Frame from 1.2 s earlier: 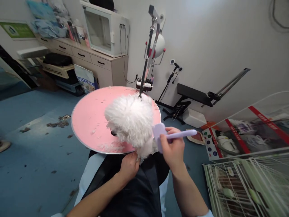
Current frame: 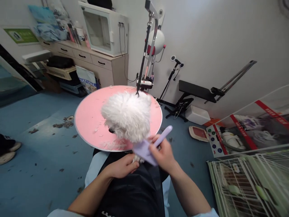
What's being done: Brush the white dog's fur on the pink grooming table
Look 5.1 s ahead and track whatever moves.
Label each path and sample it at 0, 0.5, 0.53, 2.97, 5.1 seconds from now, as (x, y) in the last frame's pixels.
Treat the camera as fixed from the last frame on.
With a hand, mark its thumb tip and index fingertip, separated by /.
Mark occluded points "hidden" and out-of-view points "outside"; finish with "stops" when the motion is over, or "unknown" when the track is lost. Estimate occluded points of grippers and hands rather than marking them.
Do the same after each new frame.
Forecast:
lavender slicker brush: (150, 148) (145, 159) (147, 151) (131, 150) (151, 121)
fluffy white dog: (130, 118) (129, 119) (128, 118) (125, 110) hidden
left hand: (140, 162)/(136, 169) (136, 166)/(134, 175) (136, 166)/(135, 174) (124, 119)/(127, 124) unknown
right hand: (154, 143)/(156, 140) (152, 146)/(153, 143) (154, 144)/(156, 142) (131, 147)/(131, 145) (146, 121)/(147, 122)

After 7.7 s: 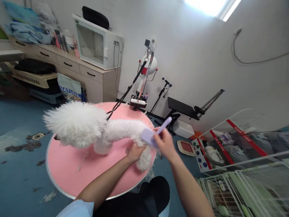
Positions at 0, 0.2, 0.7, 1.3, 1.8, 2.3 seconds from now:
lavender slicker brush: (154, 134) (146, 140) (161, 126) (144, 141) (170, 148) outside
fluffy white dog: (108, 130) (107, 131) (107, 132) (107, 132) (107, 132) (101, 129)
left hand: (147, 147)/(147, 142) (146, 150)/(146, 146) (146, 149)/(144, 144) (144, 149)/(142, 142) (134, 153)/(138, 150) (135, 152)/(137, 146)
right hand: (158, 134)/(158, 131) (153, 131)/(154, 127) (154, 127)/(155, 123) (149, 132)/(148, 129) (166, 145)/(168, 148) (138, 174)/(140, 169)

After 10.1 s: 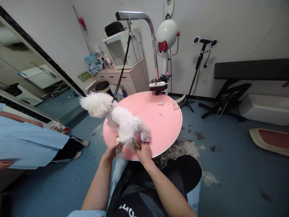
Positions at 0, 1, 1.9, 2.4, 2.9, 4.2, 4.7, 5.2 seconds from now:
lavender slicker brush: (145, 138) (119, 134) (144, 141) (152, 141) (158, 143) (155, 159) (139, 163) (136, 152)
left hand: (121, 139)/(124, 133) (132, 136)/(134, 135) (134, 136)/(132, 129) (132, 137)/(131, 131) (133, 138)/(132, 132) unknown
right hand: (136, 147)/(137, 142) (118, 148)/(119, 146) (148, 138)/(147, 141) (151, 136)/(150, 141) (152, 138)/(151, 143) (158, 160)/(156, 158) (139, 164)/(134, 158) (139, 164)/(133, 158)

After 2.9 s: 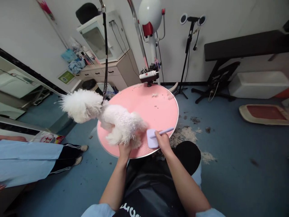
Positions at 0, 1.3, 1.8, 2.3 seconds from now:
lavender slicker brush: (156, 136) (156, 153) (140, 160) (135, 149)
right hand: (150, 132)/(150, 137) (158, 154)/(156, 151) (140, 162)/(133, 157) (139, 162)/(132, 156)

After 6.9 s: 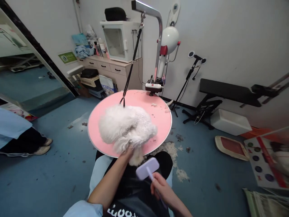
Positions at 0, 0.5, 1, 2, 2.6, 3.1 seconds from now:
lavender slicker brush: (149, 172) (162, 163) (132, 121) (109, 120) (116, 100) (98, 113)
fluffy white dog: hidden hidden (111, 124) hidden (99, 115) (92, 118)
right hand: (151, 177)/(150, 178) (164, 167)/(162, 165) (122, 138)/(125, 131) (112, 117)/(116, 118) (108, 108)/(111, 110) (99, 114)/(102, 115)

